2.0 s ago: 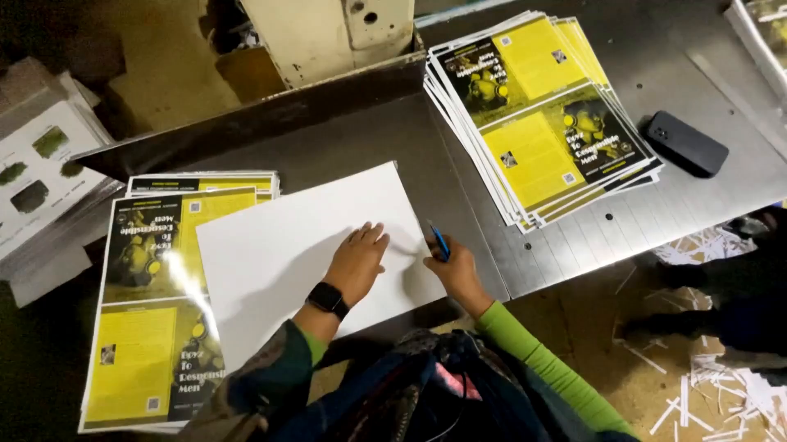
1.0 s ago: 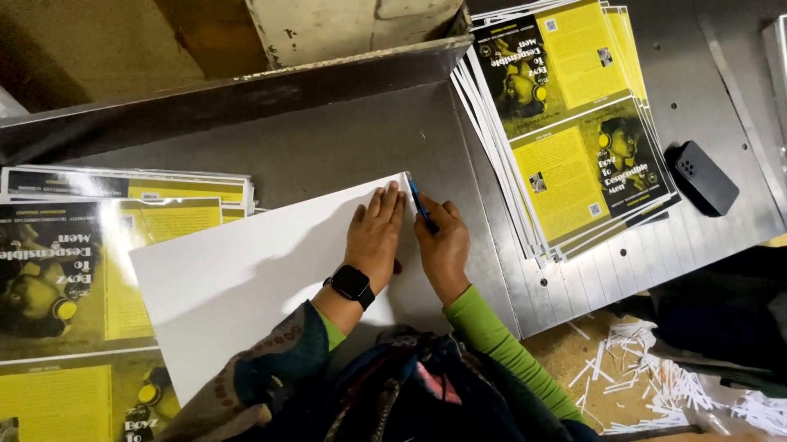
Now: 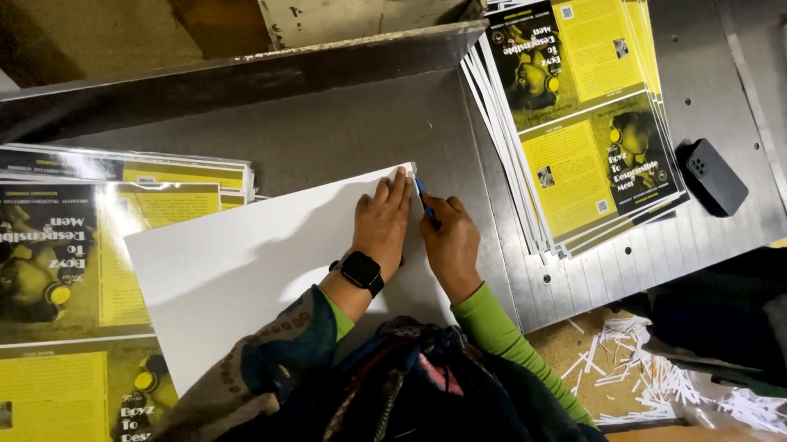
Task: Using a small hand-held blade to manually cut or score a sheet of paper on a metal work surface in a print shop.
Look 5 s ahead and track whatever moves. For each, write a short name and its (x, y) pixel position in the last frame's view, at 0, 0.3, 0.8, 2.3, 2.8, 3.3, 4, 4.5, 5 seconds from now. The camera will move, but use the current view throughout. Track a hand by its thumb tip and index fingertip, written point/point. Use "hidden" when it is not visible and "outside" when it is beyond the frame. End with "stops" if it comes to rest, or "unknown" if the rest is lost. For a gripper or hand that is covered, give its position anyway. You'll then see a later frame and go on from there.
white paper sheet: (291, 284) (291, 283) (290, 283) (287, 284) (288, 283) (284, 283) (284, 281) (308, 278) (309, 301)
blue utility knife: (427, 204) (429, 212) (435, 235) (451, 287) (456, 310) (461, 337) (464, 355) (481, 352) (453, 324)
left hand: (391, 230)/(409, 182) (390, 233)/(410, 182) (387, 239)/(407, 184) (390, 236)/(408, 183) (390, 241)/(407, 184) (389, 243)/(404, 180) (391, 251)/(402, 180) (374, 220)/(358, 167) (348, 206)/(338, 201)
right hand: (425, 218)/(423, 201) (430, 230)/(426, 211) (438, 254)/(434, 235) (452, 306)/(448, 285) (453, 325)/(453, 302) (590, 242)/(528, 239) (467, 385)/(466, 363) (479, 365)/(484, 355) (438, 338)/(450, 318)

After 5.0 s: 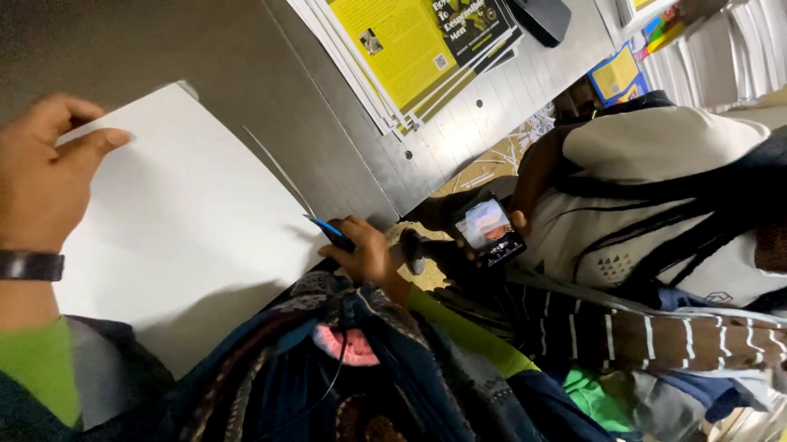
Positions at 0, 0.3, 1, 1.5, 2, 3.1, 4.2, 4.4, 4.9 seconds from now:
white paper sheet: (129, 264) (133, 262) (144, 282) (125, 296) (77, 297) outside outside outside (25, 441)
blue utility knife: (331, 232) (326, 220) (290, 133) (284, 78) (368, 153) (221, 171) (409, 245) (404, 248) (442, 244)
left hand: (124, 133)/(106, 131) (118, 136)/(100, 132) (166, 151)/(159, 132) (187, 159)/(184, 142) (114, 161)/(106, 141) outside outside outside outside
right hand: (320, 251)/(326, 228) (312, 239)/(321, 235) (268, 161)/(275, 153) (252, 110)/(254, 97) (337, 167)/(340, 156) (246, 158)/(214, 127) (395, 247)/(387, 225) (419, 251)/(386, 228) (439, 245)/(428, 234)

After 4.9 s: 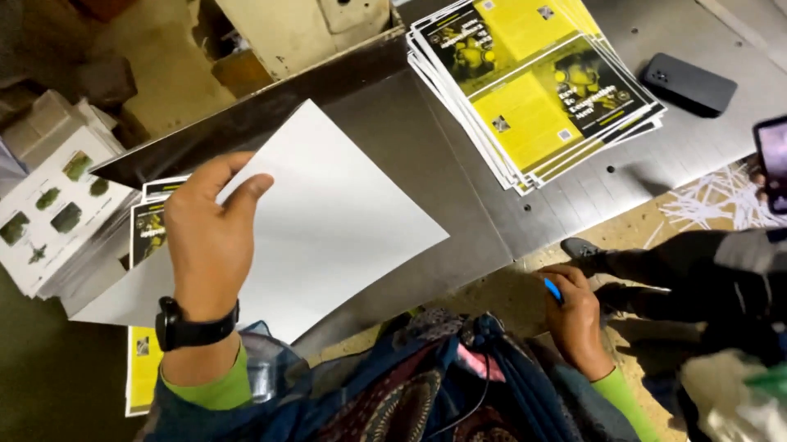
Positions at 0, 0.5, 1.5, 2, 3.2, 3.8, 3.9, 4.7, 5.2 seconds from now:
white paper sheet: (277, 252) (315, 272) (320, 225) (322, 235) (310, 228) stops
blue utility knife: (552, 289) (518, 269) (483, 271) (473, 239) (425, 213) (434, 222) (435, 224) (466, 245) (477, 256)
left hand: (264, 178)/(254, 162) (343, 198)/(349, 183) (402, 275)/(400, 236) (413, 288)/(410, 250) (425, 256)/(428, 245) (425, 248)/(427, 233) (426, 248)/(428, 233) (433, 280)/(431, 236) (431, 282)/(431, 238)
right hand: (549, 290)/(537, 276) (479, 279)/(481, 244) (470, 290)/(466, 270) (474, 250)/(473, 233) (432, 221)/(421, 208) (442, 228)/(430, 218) (443, 231)/(432, 220) (471, 253)/(461, 240) (487, 271)/(475, 258)

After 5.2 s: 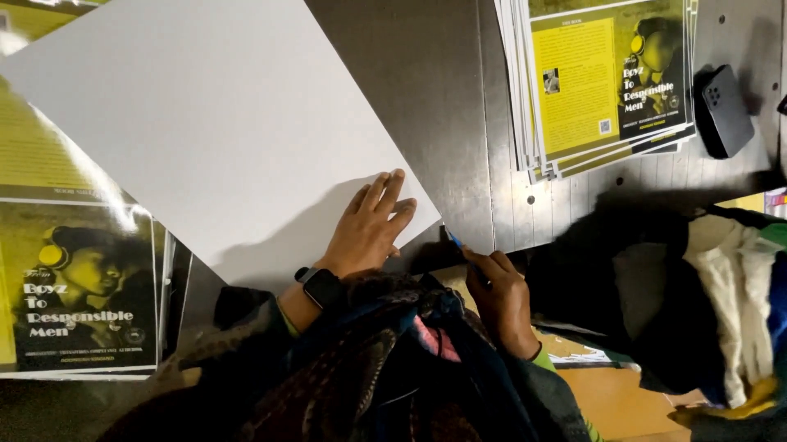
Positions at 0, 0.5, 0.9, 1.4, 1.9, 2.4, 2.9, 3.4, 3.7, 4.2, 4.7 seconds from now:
white paper sheet: (234, 141) (254, 160) (273, 160) (266, 149) (263, 146) (263, 146) (262, 147) (261, 147) (263, 148) (259, 148) (250, 146)
blue utility knife: (462, 248) (424, 182) (411, 155) outside outside outside (317, 5) (341, 43) (354, 68) (376, 108) (398, 146)
left hand: (392, 253)/(411, 204) (390, 224)/(411, 203) (317, 128)/(293, 21) (286, 81)/outside (278, 71)/outside (276, 71)/outside (275, 75)/outside (275, 77)/outside (280, 78)/outside (328, 107)/outside (335, 111)/outside
right hand: (468, 269)/(461, 251) (426, 203)/(429, 179) (412, 176)/(418, 150) (318, 20)/outside (314, 13)/outside (315, 15)/outside (324, 28)/outside (347, 65)/(334, 38) (365, 90)/(351, 65) (387, 126)/(374, 105) (407, 166)/(397, 145)

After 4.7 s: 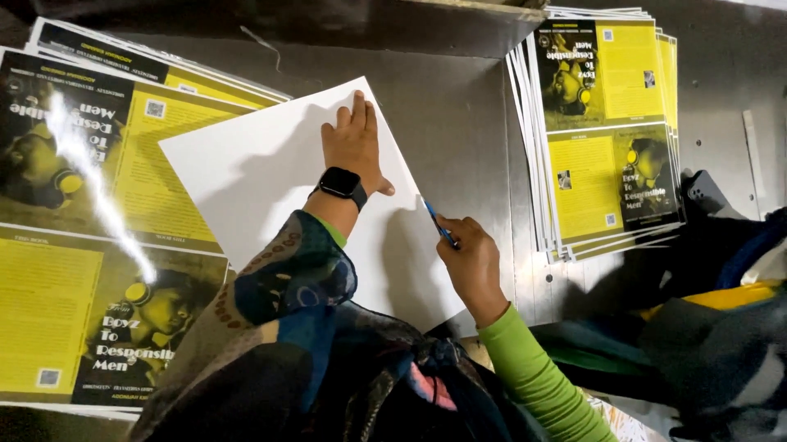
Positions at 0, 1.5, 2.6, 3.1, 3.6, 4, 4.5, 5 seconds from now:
white paper sheet: (317, 215) (302, 217) (368, 240) (366, 270) (415, 330) (449, 390) (456, 388) (457, 378)
blue utility knife: (440, 225) (485, 320) (505, 323) (520, 335) (547, 336) (616, 341) (734, 347) (736, 383)
left hand: (391, 193)/(369, 108) (389, 192)/(364, 103) (357, 113)/(344, 125) (367, 139)/(355, 151) (517, 246)/(498, 261) (558, 318)/(544, 312) (532, 319)/(540, 317) (552, 308)/(522, 282)
right hand: (447, 242)/(439, 224) (487, 337)/(482, 314) (490, 319)/(494, 315) (499, 332)/(507, 340) (514, 329)/(523, 330) (559, 328)/(579, 330) (649, 321)/(669, 322) (682, 347)/(700, 345)

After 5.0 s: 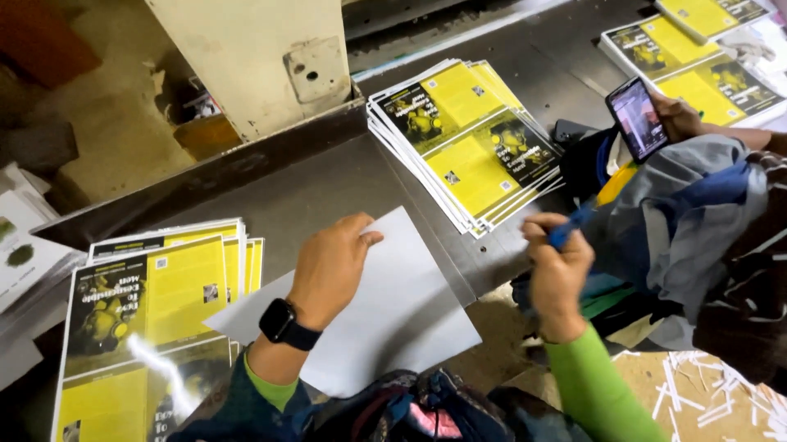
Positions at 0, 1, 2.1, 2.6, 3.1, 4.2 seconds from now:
white paper sheet: (357, 307) (323, 295) hidden hidden hidden (248, 323)
blue utility knife: (567, 228) (442, 273) (404, 298) (418, 301) (509, 334) (480, 218)
left hand: (381, 232)/(373, 232) (289, 224)/(280, 234) unknown
right hand: (524, 226)/(529, 218) (426, 289)/(437, 287) (423, 301)/(410, 272) (432, 314)/(427, 276) (483, 335)/(497, 343) (432, 232)/(439, 210)

